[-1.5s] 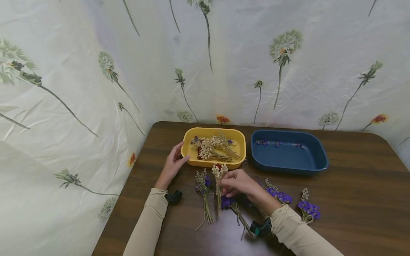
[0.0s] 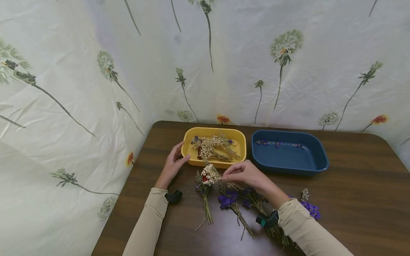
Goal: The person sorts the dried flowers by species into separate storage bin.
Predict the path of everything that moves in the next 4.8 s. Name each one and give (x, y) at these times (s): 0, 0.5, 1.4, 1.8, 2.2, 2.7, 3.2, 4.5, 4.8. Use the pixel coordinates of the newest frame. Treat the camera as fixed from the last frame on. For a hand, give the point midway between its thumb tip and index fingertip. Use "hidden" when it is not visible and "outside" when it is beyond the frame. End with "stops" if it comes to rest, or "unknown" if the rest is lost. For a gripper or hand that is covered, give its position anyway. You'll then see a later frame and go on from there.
white and red dried flower bunch: (217, 178) (220, 161) (215, 150) (214, 151) (215, 151) (214, 151) (218, 149) stops
left hand: (195, 147) (196, 147) (196, 148) (195, 147) (195, 147) (195, 147) (193, 147) (213, 192) (212, 190)
right hand: (230, 175) (233, 159) (227, 146) (228, 149) (230, 150) (228, 151) (237, 140) (323, 157) (324, 158)

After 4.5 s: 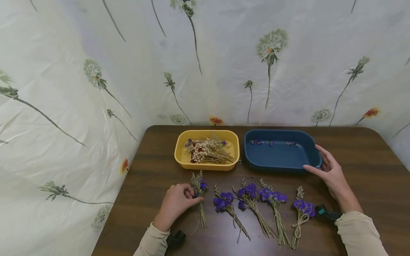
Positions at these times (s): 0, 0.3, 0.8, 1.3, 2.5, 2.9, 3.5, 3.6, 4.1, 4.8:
purple and gray dried flower bunch: (199, 196) (198, 193) (199, 193) (198, 192) (202, 184) (211, 179) (226, 168) (227, 166) (238, 157) (255, 149)
left hand: (206, 195) (205, 193) (206, 195) (206, 193) (209, 183) (219, 179) (232, 168) (233, 167) (243, 159) (258, 151)

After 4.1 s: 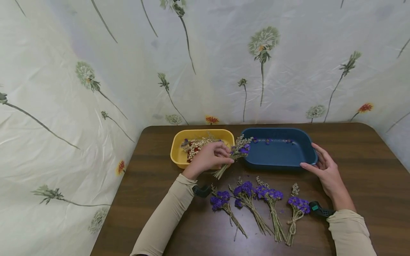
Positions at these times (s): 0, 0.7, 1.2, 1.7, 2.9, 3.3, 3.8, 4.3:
purple and gray dried flower bunch: (233, 156) (250, 147) (261, 143) (266, 145) (270, 154) stops
left hand: (239, 157) (254, 149) (265, 144) (271, 145) (272, 153) (265, 150) (248, 156) (234, 177)

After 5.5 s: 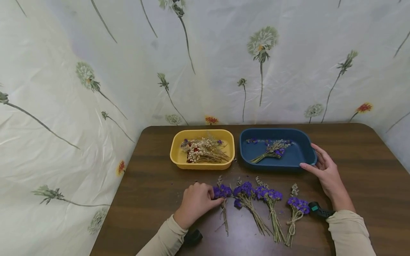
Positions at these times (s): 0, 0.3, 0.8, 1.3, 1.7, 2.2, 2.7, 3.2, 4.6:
small purple dried flower bunch: (223, 201) (218, 194) (215, 193) (215, 192) (215, 191) (218, 188) (226, 177) (238, 163) (272, 152)
left hand: (225, 198) (222, 191) (222, 195) (221, 194) (220, 192) (223, 189) (231, 180) (242, 168) (274, 154)

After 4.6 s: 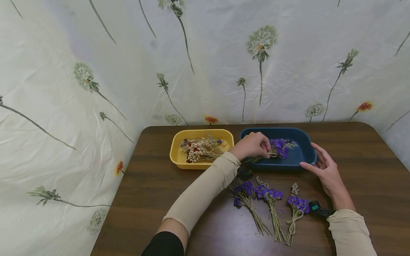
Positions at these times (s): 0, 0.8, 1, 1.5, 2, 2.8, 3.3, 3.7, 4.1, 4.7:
large purple dried flower bunch: (247, 199) (247, 199) (247, 199) (247, 199) (247, 199) (247, 199) (249, 198) (244, 198) (235, 192) (233, 190)
left hand: (274, 154) (277, 152) (277, 152) (274, 148) (266, 152) (255, 186) (254, 205) (247, 203) (239, 194) (236, 192)

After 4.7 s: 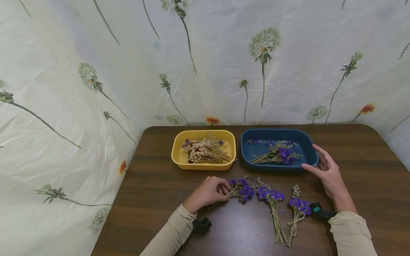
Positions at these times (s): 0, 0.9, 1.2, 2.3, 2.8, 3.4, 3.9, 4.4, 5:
large purple dried flower bunch: (233, 191) (237, 187) (241, 179) (264, 154) (276, 149) (281, 151) stops
left hand: (237, 193) (239, 189) (243, 182) (263, 154) (275, 149) (282, 153) (281, 154) (280, 154) (279, 158)

